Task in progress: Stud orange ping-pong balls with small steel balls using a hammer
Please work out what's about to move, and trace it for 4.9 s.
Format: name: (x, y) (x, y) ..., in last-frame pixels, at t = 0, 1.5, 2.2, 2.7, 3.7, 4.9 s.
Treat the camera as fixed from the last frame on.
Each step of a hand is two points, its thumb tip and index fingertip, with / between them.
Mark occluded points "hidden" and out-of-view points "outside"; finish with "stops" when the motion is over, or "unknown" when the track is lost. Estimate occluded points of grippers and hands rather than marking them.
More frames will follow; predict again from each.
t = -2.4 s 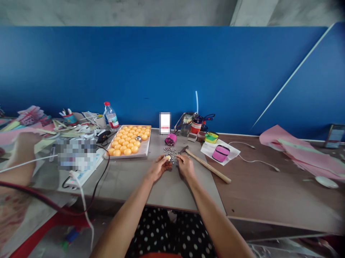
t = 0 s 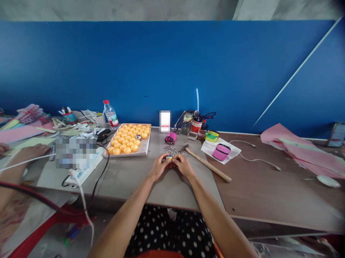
right hand: (173, 160)/(174, 161) (173, 162)/(171, 157) (180, 157)/(176, 158) (180, 156)/(177, 156) (176, 157)/(176, 156) (175, 159)/(174, 161)

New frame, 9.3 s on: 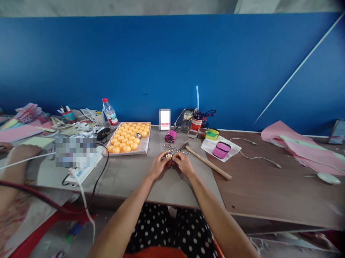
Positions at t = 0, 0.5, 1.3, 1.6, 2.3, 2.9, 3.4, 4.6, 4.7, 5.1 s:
right hand: (173, 158)/(174, 159) (175, 155)/(176, 157) (177, 159)/(173, 154) (176, 159)/(174, 160) (178, 152)/(177, 154) (174, 156)/(174, 156) (173, 157)/(173, 158) (178, 153)/(178, 155) stops

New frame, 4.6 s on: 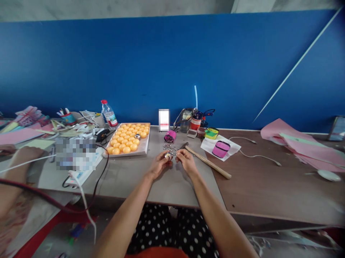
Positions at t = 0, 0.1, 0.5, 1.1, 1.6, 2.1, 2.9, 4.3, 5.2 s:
partly studded orange ping-pong ball: (168, 156) (167, 156) (167, 155) (166, 156) (166, 156) (166, 155) (165, 156) (164, 154) (161, 152)
wooden-handled hammer: (207, 161) (207, 161) (207, 161) (207, 161) (207, 161) (207, 161) (207, 161) (206, 161) (196, 151)
left hand: (169, 158)/(170, 151) (169, 157)/(169, 150) (167, 155)/(168, 150) (167, 155)/(167, 151) (166, 154)/(166, 151) (166, 153)/(167, 151) (168, 155)/(168, 152) (161, 152)/(164, 148) (159, 150)/(161, 149)
right hand: (178, 153)/(178, 155) (181, 151)/(181, 153) (179, 153)/(179, 152) (173, 161)/(168, 153) (172, 162)/(166, 153) (171, 162)/(167, 152) (173, 162)/(170, 152) (198, 157)/(198, 154) (194, 150)/(192, 145)

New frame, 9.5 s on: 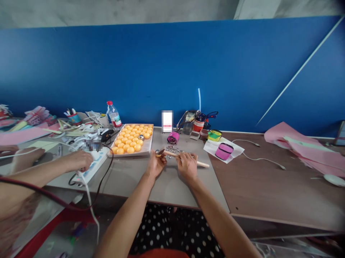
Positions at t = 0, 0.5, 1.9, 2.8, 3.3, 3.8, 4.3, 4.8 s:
partly studded orange ping-pong ball: (159, 154) (159, 154) (161, 156) (161, 153) (163, 156) (164, 156) stops
wooden-handled hammer: (182, 158) (184, 157) (182, 158) (205, 156) (211, 162) stops
left hand: (153, 149)/(161, 152) (155, 149)/(162, 152) (157, 149)/(162, 155) (160, 151)/(162, 149) (160, 151)/(164, 151) (163, 153)/(166, 151) (165, 155)/(167, 152) (167, 156)/(166, 149)
right hand: (178, 156)/(178, 157) (179, 156)/(180, 155) (179, 156)/(178, 155) (197, 151)/(198, 150) (203, 155)/(203, 154) (193, 156)/(190, 154) (188, 160)/(187, 162) (180, 156)/(178, 156)

